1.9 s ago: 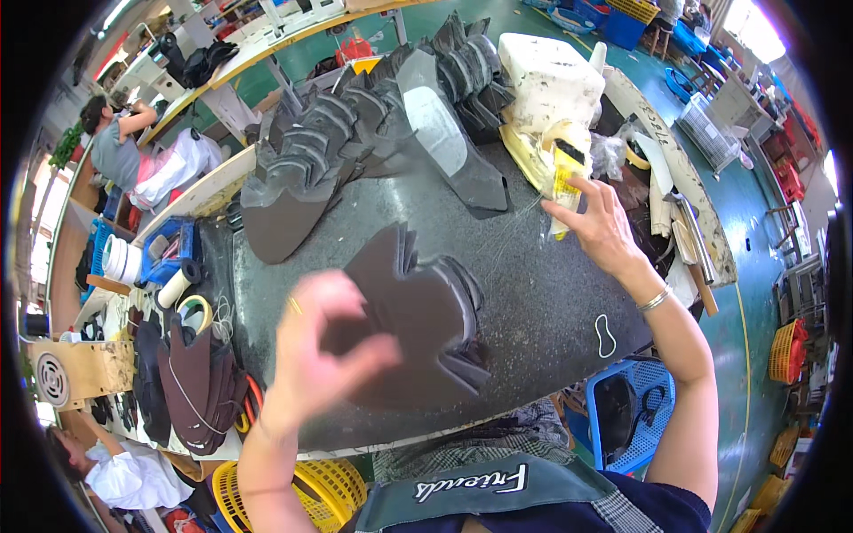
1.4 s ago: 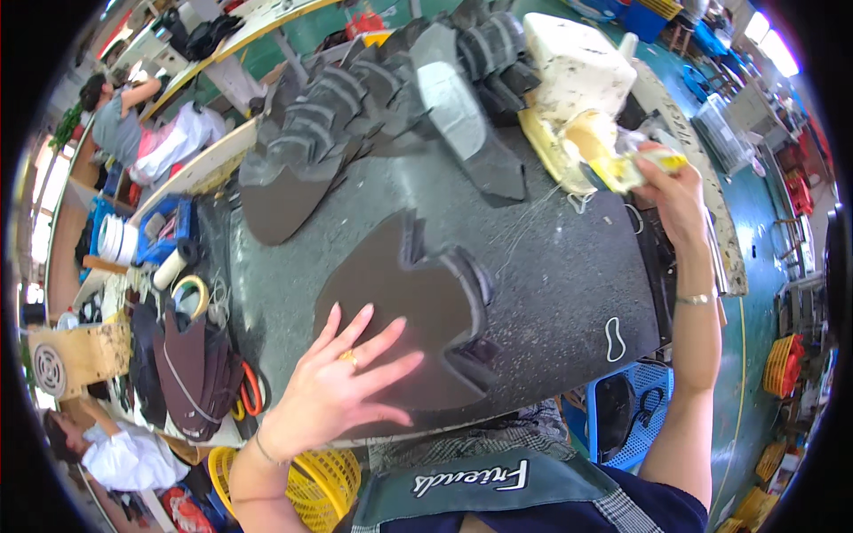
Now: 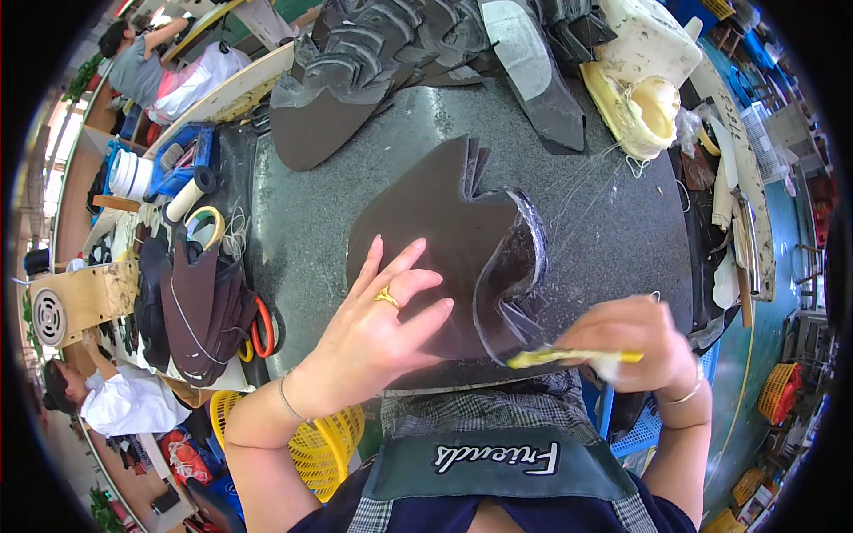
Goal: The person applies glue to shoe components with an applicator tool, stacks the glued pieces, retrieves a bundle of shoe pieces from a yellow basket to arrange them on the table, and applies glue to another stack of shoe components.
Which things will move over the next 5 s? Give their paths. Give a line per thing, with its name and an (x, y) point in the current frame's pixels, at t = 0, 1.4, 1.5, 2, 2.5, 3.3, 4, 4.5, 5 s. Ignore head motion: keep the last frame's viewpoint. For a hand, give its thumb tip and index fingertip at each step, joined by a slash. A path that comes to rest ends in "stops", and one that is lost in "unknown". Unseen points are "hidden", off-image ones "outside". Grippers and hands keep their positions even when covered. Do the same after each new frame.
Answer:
yellow glue brush: (576, 358) (554, 217) (676, 170) (662, 176) (581, 346) (506, 127) (683, 138) (583, 206) (522, 194)
brown shoe upper piece: (435, 264) (396, 198) (293, 126) (306, 132) stops
brown shoe upper piece: hidden (445, 257) (445, 257) (445, 257) (445, 257) (445, 257) (445, 257) (445, 257) (402, 203)
left hand: (430, 357)/(448, 308) (359, 220)/(363, 230) (263, 170)/(261, 154) (420, 379)/(450, 306) (426, 367)/(449, 306) (431, 360)/(444, 311) (429, 360)/(452, 307) (416, 325)/(465, 294) (376, 216)/(377, 226)
right hand: (582, 347)/(577, 331) (568, 228)/(562, 203) (682, 177)/(689, 153) (667, 172)/(662, 156) (579, 353)/(586, 331) (510, 139)/(499, 128) (682, 139)/(683, 135) (576, 215)/(575, 200) (538, 212)/(535, 190)

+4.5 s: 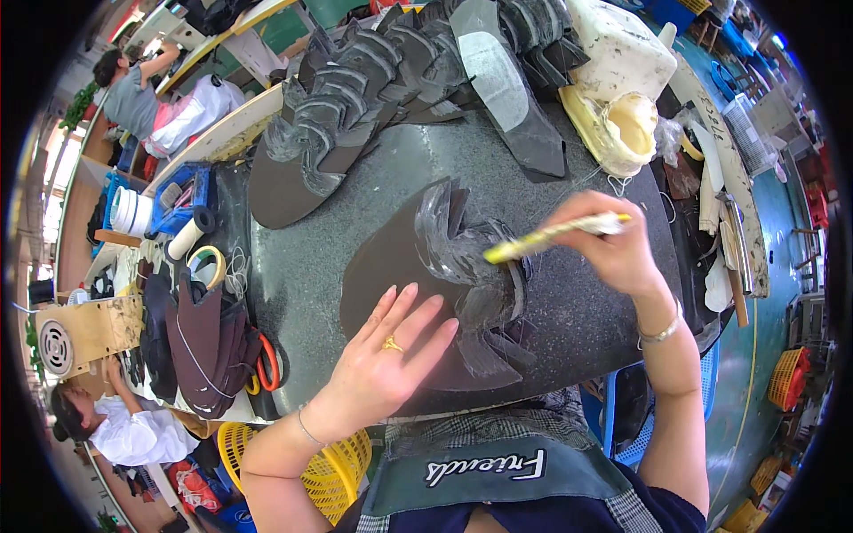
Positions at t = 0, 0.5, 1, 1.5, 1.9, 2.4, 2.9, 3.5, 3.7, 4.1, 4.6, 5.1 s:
yellow glue brush: (557, 236) (490, 236) (657, 133) (534, 199) (566, 297) (454, 222) (572, 313) (590, 223) (670, 134) (586, 238) (580, 313) (493, 246)
brown shoe upper piece: (432, 290) (387, 246) (278, 180) (260, 219) (260, 219) (260, 219) (260, 219) (260, 219) (260, 219) hidden hidden hidden
brown shoe upper piece: hidden (426, 293) (426, 293) (426, 293) (426, 293) (426, 293) (426, 293) (348, 230) (241, 188) (264, 231) stops
left hand: (410, 357)/(453, 326) (364, 260)/(367, 267) (288, 240)/(261, 189) (427, 402)/(452, 363) (412, 385)/(443, 361) (414, 386)/(448, 363) (412, 382)/(445, 348) (306, 265)/(312, 265) (237, 239)/(222, 216) (415, 398)/(441, 341) (413, 394)/(437, 343) (415, 391)/(432, 349)
right hand: (553, 242)/(551, 229) (512, 249)/(506, 230) (663, 128)/(673, 137) (541, 210)/(541, 196) (570, 322)/(565, 309) (473, 222)/(464, 213) (573, 292)/(571, 289) (593, 220)/(593, 207) (672, 131)/(676, 139) (597, 220)/(592, 211) (568, 338)/(575, 327) (505, 248)/(497, 241)

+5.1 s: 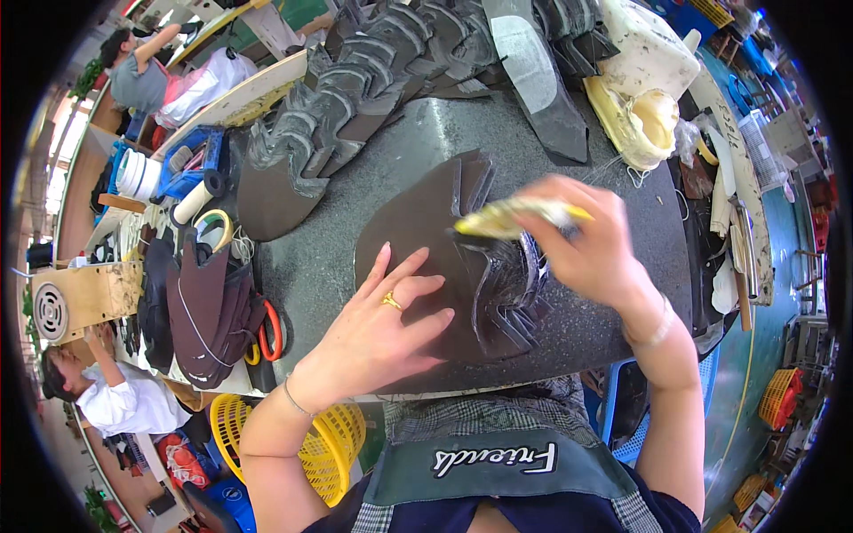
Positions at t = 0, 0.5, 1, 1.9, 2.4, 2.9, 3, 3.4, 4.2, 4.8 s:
yellow glue brush: (520, 217) (593, 268) (537, 218) (583, 237) (560, 314) (524, 240) (490, 198) (549, 231) (565, 256) (634, 215)
brown shoe upper piece: (440, 264) (440, 264) (409, 212) (261, 215) (261, 215) (261, 215) (261, 215) (261, 215) (261, 215) hidden
brown shoe upper piece: hidden hidden (436, 261) (436, 261) (436, 261) (436, 261) (436, 261) (436, 261) (407, 217) (229, 211)
left hand: (426, 365)/(448, 321) (430, 365)/(449, 322) (383, 235)/(383, 224) (432, 369)/(464, 320) (443, 363)/(448, 309) (440, 364)/(432, 315) (440, 363)/(434, 312) (435, 361)/(431, 315) (366, 236)/(371, 234) (286, 266)/(256, 199)
right hand: (531, 220)/(524, 212) (589, 261)/(584, 258) (558, 219)/(558, 207) (582, 236)/(583, 227) (557, 331)/(563, 307) (535, 239)/(526, 228) (501, 193)/(498, 186) (561, 245)/(551, 239) (566, 256)/(556, 242) (646, 216)/(651, 203)

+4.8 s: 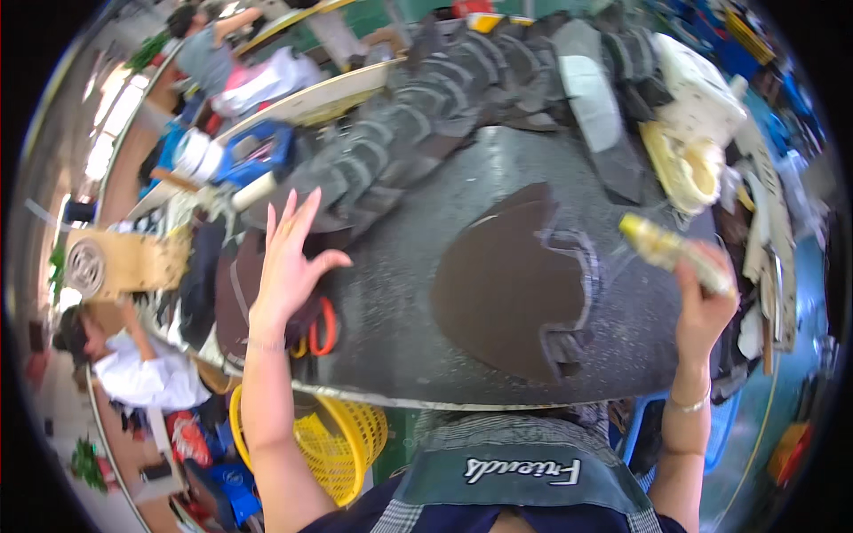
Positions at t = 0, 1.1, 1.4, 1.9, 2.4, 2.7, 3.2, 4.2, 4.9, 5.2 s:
yellow glue brush: (674, 253) (634, 318) (605, 376) (581, 257) (645, 266) (576, 247) (718, 175) (617, 289) (594, 173) (637, 296)
brown shoe upper piece: (507, 286) (507, 286) (507, 286) (507, 286) (478, 231) (480, 233) (276, 192) (277, 224) stops
left hand: (344, 268)/(323, 199) (482, 378)/(511, 323) (483, 377)/(491, 327) (486, 376)/(491, 327) (451, 248)/(449, 253) (451, 243)/(449, 254) (255, 233)/(261, 192) (495, 355)/(515, 322) (467, 341)/(509, 323) (472, 343)/(509, 325)
right hand: (685, 255)/(690, 243) (616, 348)/(625, 326) (603, 362)/(593, 350) (595, 261)/(584, 253) (637, 270)/(637, 259) (594, 249)/(586, 235) (719, 173)/(722, 176) (621, 309)/(622, 288) (592, 172)/(587, 163) (632, 293)/(632, 287)

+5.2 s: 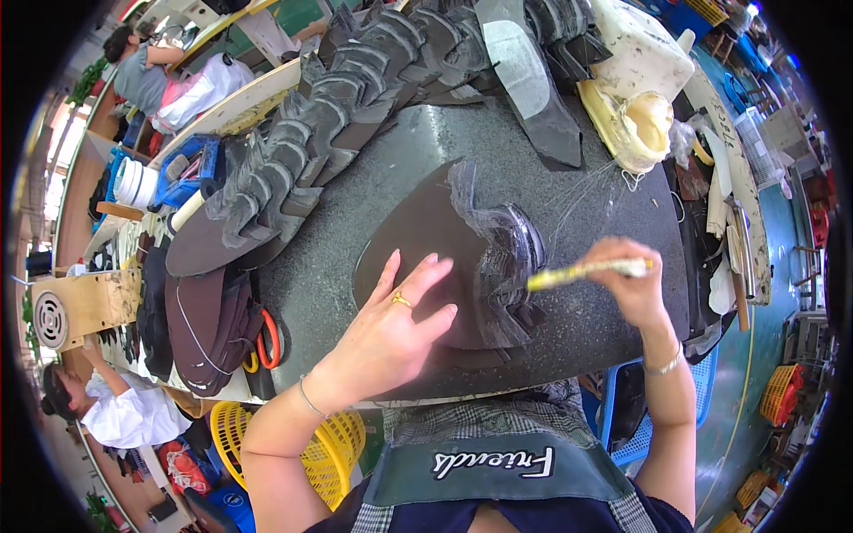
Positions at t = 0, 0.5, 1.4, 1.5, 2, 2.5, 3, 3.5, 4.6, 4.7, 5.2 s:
yellow glue brush: (589, 272) (531, 208) (648, 135) (648, 135) (648, 135) (648, 135) (648, 135) (648, 135) (648, 135) (648, 135) (669, 139)
brown shoe upper piece: (443, 259) (425, 202) (165, 221) (125, 238) (207, 244) (202, 253) (199, 252) (199, 239) (199, 174) stops
brown shoe upper piece: hidden hidden (309, 251) (314, 250) (446, 222) (459, 223) (459, 223) (459, 223) (458, 226) (448, 246) (441, 267)
row of overlapping shoe pieces: (272, 176) (272, 176) (272, 176) (272, 176) (272, 176) (269, 189) (249, 192) (244, 189) (266, 129) stops
left hand: (417, 338)/(452, 315) (400, 226)/(402, 217) (150, 273)/(137, 249) (126, 284)/(114, 266) (208, 272)/(203, 250) (241, 263)/(217, 249) (234, 243)/(217, 241) (232, 247)/(216, 231) (407, 243)/(375, 193) (403, 222)/(368, 166) (420, 248)/(415, 209)
right hand: (586, 267)/(585, 260) (547, 213)/(543, 201) (377, 224)/(399, 146) (351, 211)/(380, 159) (519, 255)/(534, 213) (353, 123)/(368, 120) (284, 171)/(289, 163) (289, 155)/(285, 149) (519, 169)/(526, 167) (535, 187)/(534, 183) (674, 157)/(666, 129)

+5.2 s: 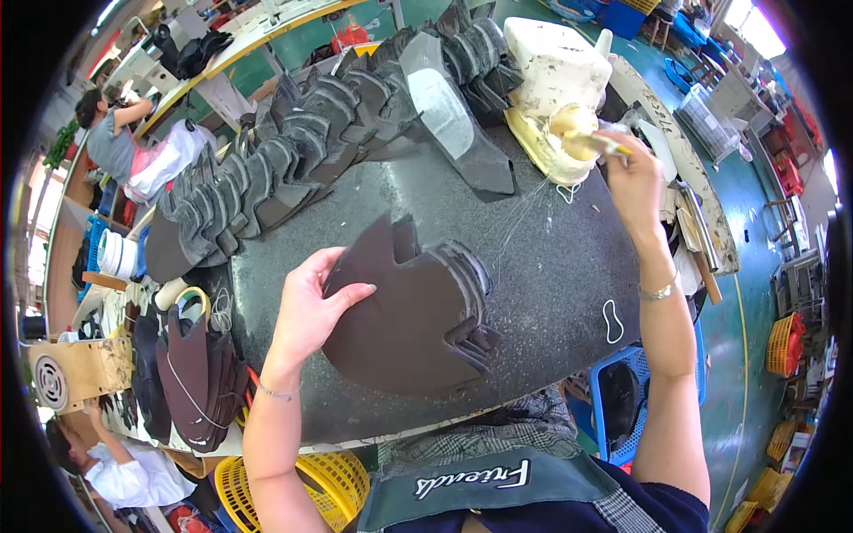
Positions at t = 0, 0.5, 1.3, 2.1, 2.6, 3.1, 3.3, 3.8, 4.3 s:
yellow glue brush: (594, 143) (607, 204) (521, 315) (407, 237) (526, 325) (483, 269) (479, 278) (612, 141) (511, 285)
brown shoe upper piece: (397, 306) (400, 318) (400, 318) (400, 318) (400, 318) (363, 282) (369, 283) (332, 195) (332, 195)
left hand: (373, 293)/(364, 259) (402, 408)/(409, 329) (407, 409)/(422, 354) (410, 407)/(422, 367) (413, 412)/(422, 371) (340, 302)/(348, 305) (333, 299)/(344, 303) (346, 253)/(329, 204) (418, 406)/(430, 355)
right hand: (602, 159)/(589, 134) (608, 205)/(600, 191) (522, 325)/(524, 316) (415, 235)/(413, 233) (527, 320)/(524, 321) (491, 272)/(492, 265) (483, 275)/(479, 264) (607, 133)/(608, 136) (512, 287)/(507, 279)

